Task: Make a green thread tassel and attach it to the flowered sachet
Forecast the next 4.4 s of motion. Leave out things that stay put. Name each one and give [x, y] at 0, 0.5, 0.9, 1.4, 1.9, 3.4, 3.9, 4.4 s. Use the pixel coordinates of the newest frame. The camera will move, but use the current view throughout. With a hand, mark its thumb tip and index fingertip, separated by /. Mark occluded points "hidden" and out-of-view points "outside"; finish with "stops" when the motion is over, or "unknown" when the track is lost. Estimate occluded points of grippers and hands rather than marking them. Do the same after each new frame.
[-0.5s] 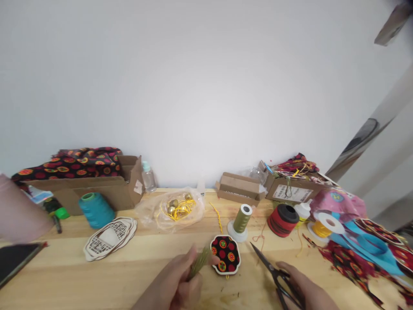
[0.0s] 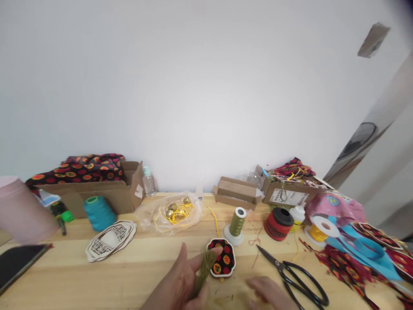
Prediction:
green thread tassel with red tie: [205, 268] [204, 272] [184, 278] [175, 281] [215, 293] [218, 296] hidden hidden
left hand: [192, 242]/[225, 258] [202, 262]/[202, 243] [185, 272]/[179, 248] [176, 272]/[171, 252] [205, 264]/[216, 247] [237, 258]/[233, 273] [234, 247]/[233, 262] [227, 235]/[224, 250]

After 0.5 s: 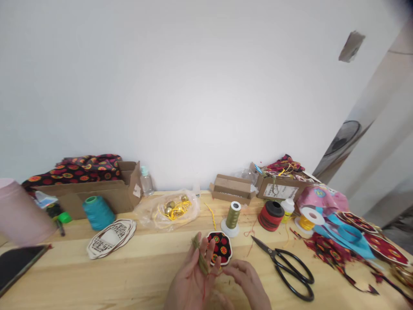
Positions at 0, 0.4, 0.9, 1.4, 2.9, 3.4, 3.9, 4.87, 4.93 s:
green thread tassel with red tie: [203, 261] [184, 267] [176, 270] [213, 276] [216, 279] hidden hidden hidden hidden
left hand: [201, 253]/[200, 235] [185, 262]/[179, 240] [176, 263]/[171, 244] [203, 251]/[213, 236] [232, 245]/[229, 260] [229, 237]/[229, 250] [223, 227]/[220, 240] [213, 240]/[214, 251] [213, 240]/[214, 251]
right hand: [223, 290]/[222, 271] [198, 275]/[196, 280] [188, 284]/[183, 291] [219, 251]/[217, 261] [248, 248]/[248, 257] [234, 237]/[229, 230] [220, 224]/[215, 228] [211, 241]/[208, 246] [212, 239]/[209, 247]

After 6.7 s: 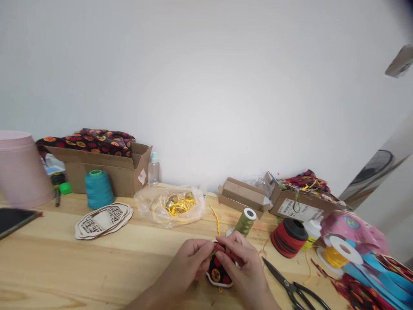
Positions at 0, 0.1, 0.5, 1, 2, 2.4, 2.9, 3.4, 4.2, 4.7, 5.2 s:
green thread tassel with red tie: hidden hidden hidden hidden hidden hidden [214, 258] [215, 262] [218, 255] [220, 252] hidden
left hand: [217, 240]/[208, 261] [218, 242]/[209, 263] [218, 246]/[207, 269] [218, 250]/[212, 269] [221, 249]/[220, 266] [220, 247]/[217, 268] [216, 244]/[210, 266] [218, 250]/[218, 271] [225, 251]/[212, 272] [220, 248]/[220, 265] [209, 231]/[211, 238]
right hand: [220, 251]/[213, 240] [219, 251]/[211, 243] [218, 253]/[214, 252] [220, 253]/[216, 259] [218, 250]/[218, 259] [218, 249]/[219, 259] [218, 254]/[217, 260] [217, 256]/[217, 262] [218, 250]/[219, 255] [223, 243]/[221, 249] [219, 253]/[211, 254]

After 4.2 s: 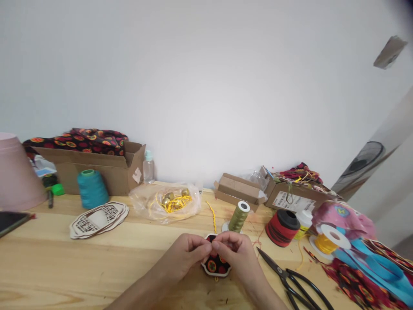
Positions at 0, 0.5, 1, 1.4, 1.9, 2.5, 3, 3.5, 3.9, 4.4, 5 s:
left hand: [218, 243]/[206, 263] [213, 241]/[214, 256] [203, 225]/[206, 232] [204, 226]/[210, 235] [213, 244]/[217, 256] [210, 241]/[212, 257] [210, 241]/[211, 257] [210, 237]/[209, 254] [213, 242]/[208, 261] [213, 242]/[208, 262] [210, 240]/[207, 260]
right hand: [211, 242]/[213, 247] [217, 235]/[216, 242] [213, 245]/[206, 247] [210, 249]/[203, 252] [219, 242]/[212, 243] [214, 243]/[212, 250] [218, 238]/[218, 245] [207, 251]/[212, 242] [213, 244]/[208, 246] [215, 241]/[211, 248] [215, 240]/[210, 245]

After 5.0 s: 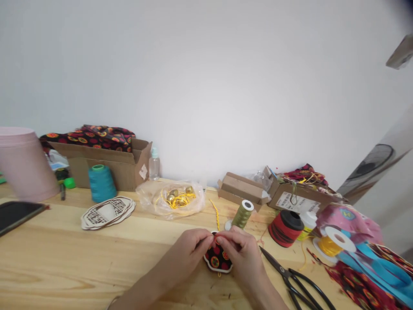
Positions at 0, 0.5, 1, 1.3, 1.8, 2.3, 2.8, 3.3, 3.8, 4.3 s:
left hand: [215, 235]/[211, 255] [215, 240]/[214, 259] [214, 239]/[212, 257] [215, 243]/[217, 260] [217, 247]/[222, 258] [215, 240]/[216, 254] [215, 241]/[215, 257] [215, 245]/[217, 260] [214, 242]/[213, 259] [216, 255]/[208, 271]
right hand: [218, 237]/[213, 241] [230, 233]/[221, 233] [218, 245]/[213, 231] [218, 244]/[213, 243] [218, 241]/[215, 244] [222, 238]/[217, 242] [219, 240]/[216, 238] [217, 243]/[215, 249] [218, 242]/[214, 245] [222, 239]/[219, 244]

